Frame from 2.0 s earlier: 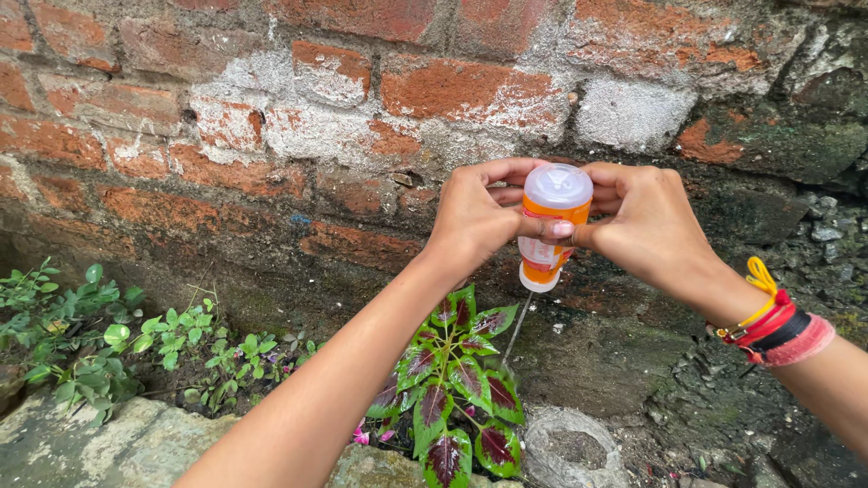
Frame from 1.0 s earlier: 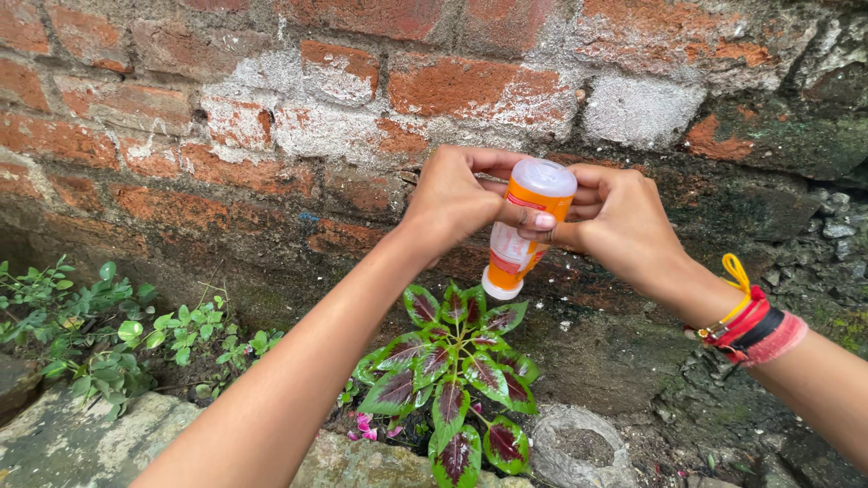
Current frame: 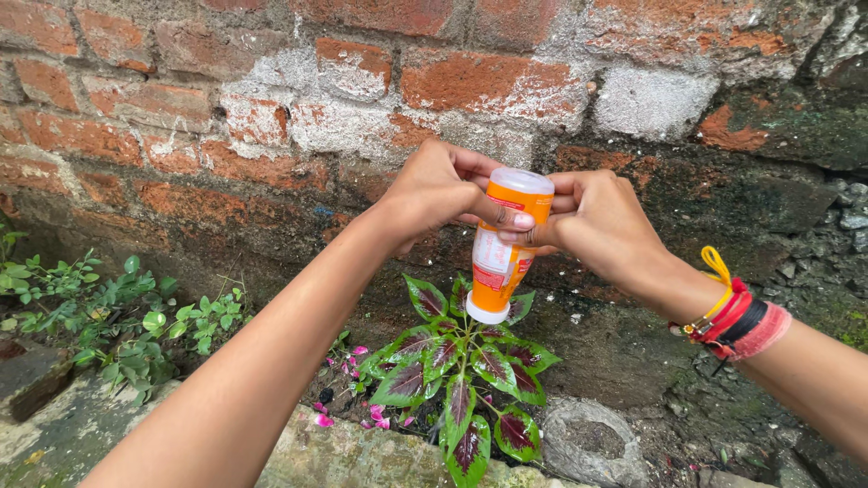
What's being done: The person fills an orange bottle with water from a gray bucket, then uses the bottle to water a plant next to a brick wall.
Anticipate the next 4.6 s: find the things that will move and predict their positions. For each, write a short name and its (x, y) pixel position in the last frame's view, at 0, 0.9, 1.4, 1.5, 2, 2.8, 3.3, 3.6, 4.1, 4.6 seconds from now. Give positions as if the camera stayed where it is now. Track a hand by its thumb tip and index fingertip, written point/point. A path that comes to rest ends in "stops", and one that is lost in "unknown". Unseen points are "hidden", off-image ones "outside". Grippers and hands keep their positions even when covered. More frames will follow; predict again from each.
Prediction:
orange plastic bottle: (507, 244) (519, 218) (517, 215) (517, 214) (508, 211) (499, 224) (493, 226) (487, 226) (492, 244) (504, 247)
white bottle cap: (487, 313) (500, 280) (500, 274) (503, 275) (494, 275) (485, 286) (481, 288) (471, 286) (475, 303) (488, 303)
left hand: (505, 217)/(515, 184) (530, 212)/(520, 163) (529, 211)/(520, 157) (528, 212)/(519, 157) (518, 200)/(510, 152) (501, 217)/(499, 172) (502, 220)/(487, 175) (499, 220)/(489, 174) (502, 238)/(493, 192) (518, 245)/(504, 199)
right hand: (510, 233)/(511, 204) (522, 217)/(524, 181) (522, 217)/(523, 179) (523, 214)/(523, 178) (522, 210)/(518, 173) (512, 220)/(508, 185) (494, 225)/(497, 187) (490, 226)/(488, 188) (499, 241)/(496, 208) (514, 246)/(509, 210)

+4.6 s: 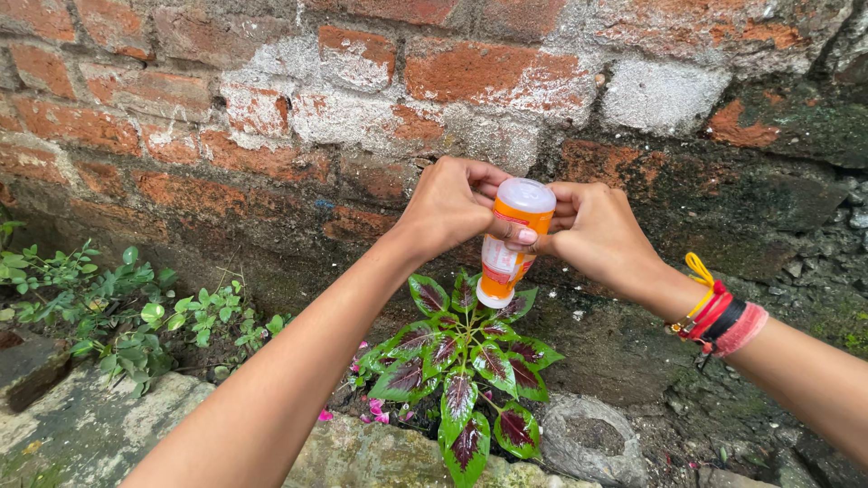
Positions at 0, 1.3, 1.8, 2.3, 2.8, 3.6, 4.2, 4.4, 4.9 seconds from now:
orange plastic bottle: (511, 241) (496, 227) (513, 220) (513, 241) (468, 270) outside (415, 470) (412, 470) (393, 472)
white bottle cap: (494, 298) (478, 282) (498, 277) (501, 303) (445, 326) outside (419, 455) (415, 460) (392, 461)
left hand: (526, 239)/(512, 192) (504, 227)/(492, 179) (518, 220)/(511, 170) (514, 225)/(512, 184) (486, 247)/(490, 207) (335, 412)/(335, 414) (430, 381)/(424, 374) (432, 393)/(426, 373) (435, 378)/(428, 373)
right hand: (522, 241)/(517, 203) (500, 229)/(507, 203) (518, 224)/(524, 190) (522, 233)/(525, 196) (491, 252)/(486, 223) (402, 484)/outside (449, 460)/(424, 485) (452, 448)/(428, 463) (504, 421)/(475, 418)

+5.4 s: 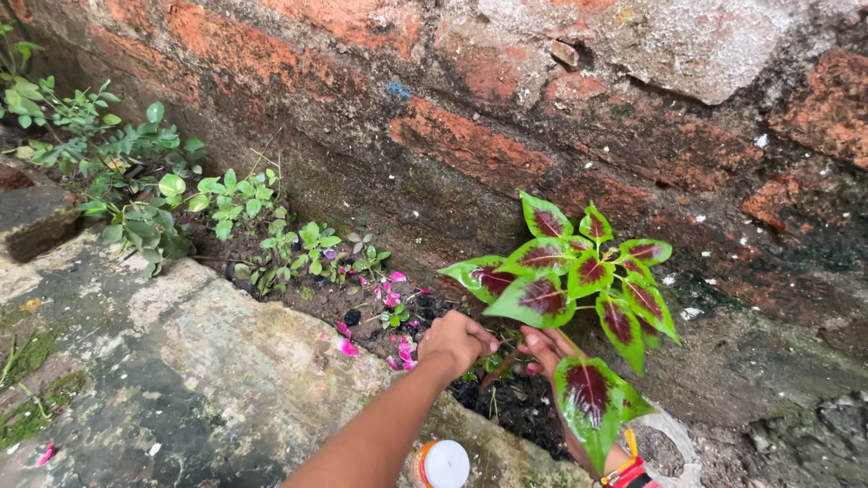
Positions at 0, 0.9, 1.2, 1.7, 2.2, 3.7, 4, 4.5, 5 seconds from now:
small green and purple leaf: hidden hidden (473, 364) (473, 361) (480, 372) (384, 334) (384, 257) (487, 209) (674, 122)
left hand: (492, 349)/(491, 343) (491, 344)/(489, 333) (492, 343)/(489, 334) (496, 339)/(493, 333) (501, 350)/(496, 343) (416, 314)/(410, 308) (419, 238)/(413, 223) (477, 111)/(471, 97) (798, 83)/(788, 67)
right hand: (535, 343)/(527, 332) (522, 340)/(523, 327) (517, 342)/(519, 330) (512, 337)/(515, 325) (516, 345)/(516, 337) (554, 351)/(537, 355) (572, 399)/(569, 386) outside (784, 421)/(773, 401)

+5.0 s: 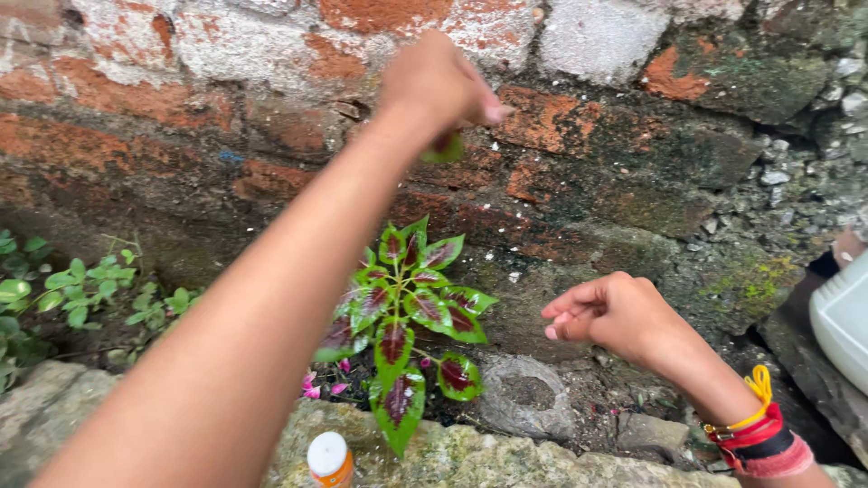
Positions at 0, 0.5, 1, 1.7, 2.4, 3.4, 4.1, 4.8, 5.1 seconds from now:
orange plastic bottle: (332, 469) hidden hidden (352, 465) (394, 471) (455, 163) (410, 163) (384, 161) (214, 195)
white bottle cap: (327, 453) (327, 453) (337, 450) (348, 448) (365, 427) (428, 228) (384, 232) (310, 202) (45, 118)
small green and purple leaf: (443, 146) (579, 281) (506, 362) stops
left hand: (490, 114)/(481, 105) (604, 252)/(599, 234) (578, 270)/(575, 234) outside/(340, 441) (378, 458)/(348, 454) (470, 188)/(464, 148) (409, 182)/(408, 151) (357, 205)/(340, 143) (112, 137)/(131, 113)
right hand: (555, 330)/(553, 319) (625, 382)/(620, 376) (545, 375)/(577, 401) outside/(347, 413) outside/(380, 433) (460, 169)/(455, 130) (408, 163)/(405, 128) (412, 138)/(446, 98) (275, 177)/(246, 178)

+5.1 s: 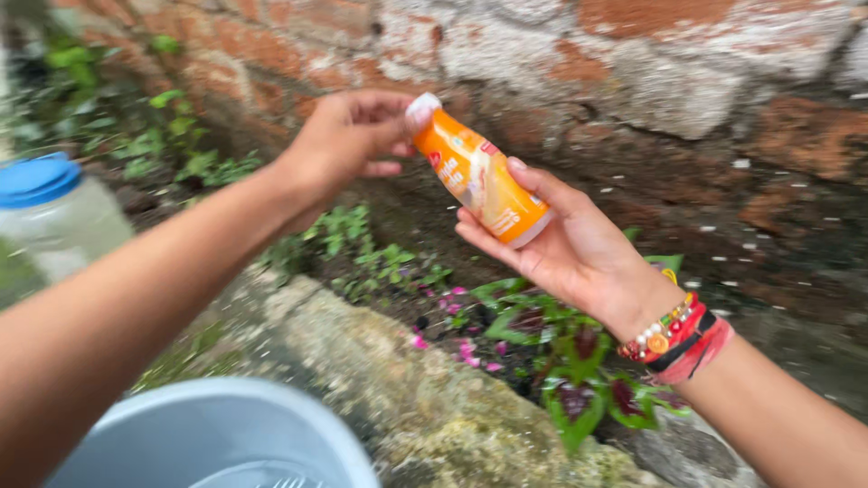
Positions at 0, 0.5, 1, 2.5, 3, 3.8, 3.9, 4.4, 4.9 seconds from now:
orange plastic bottle: (480, 176) outside outside outside outside outside outside outside outside
white bottle cap: (423, 111) (96, 467) hidden hidden hidden hidden hidden outside outside
left hand: (427, 127)/(428, 113) outside/(67, 452) outside outside outside outside outside outside outside
right hand: (524, 170)/(491, 168) outside outside outside outside outside outside outside outside

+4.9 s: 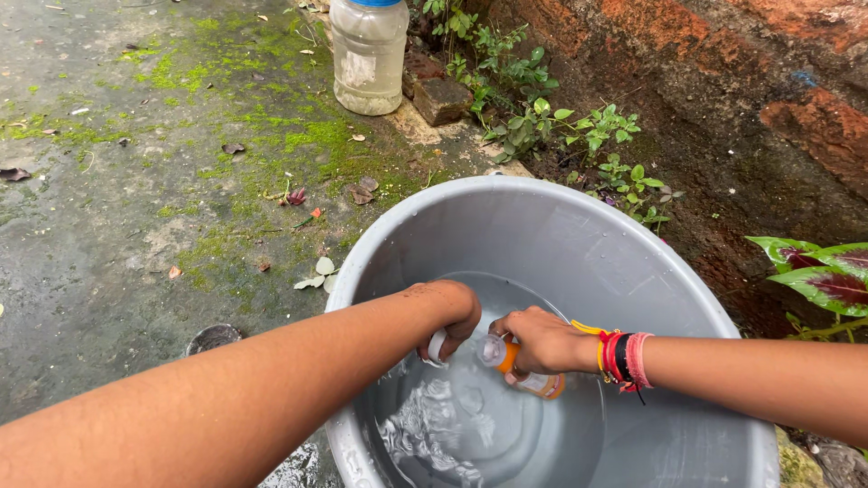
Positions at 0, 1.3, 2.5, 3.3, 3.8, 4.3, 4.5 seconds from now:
orange plastic bottle: (525, 370) (518, 369) (521, 324) (501, 339) stops
white bottle cap: (437, 347) (497, 312) (529, 261) (536, 273) (540, 273) (537, 274) (539, 287)
left hand: (436, 356)/(436, 355) (498, 312)/(497, 298) (519, 345)/(486, 270) (515, 371)/(489, 335) (523, 372)/(493, 332) (520, 368)/(485, 330) (519, 369)/(485, 326)
right hand: (515, 380)/(493, 346) (498, 341)/(495, 320) (526, 307)/(511, 282) (558, 302)/(492, 266) (541, 297)/(500, 260) (552, 290)/(511, 265) (534, 270)/(568, 279)

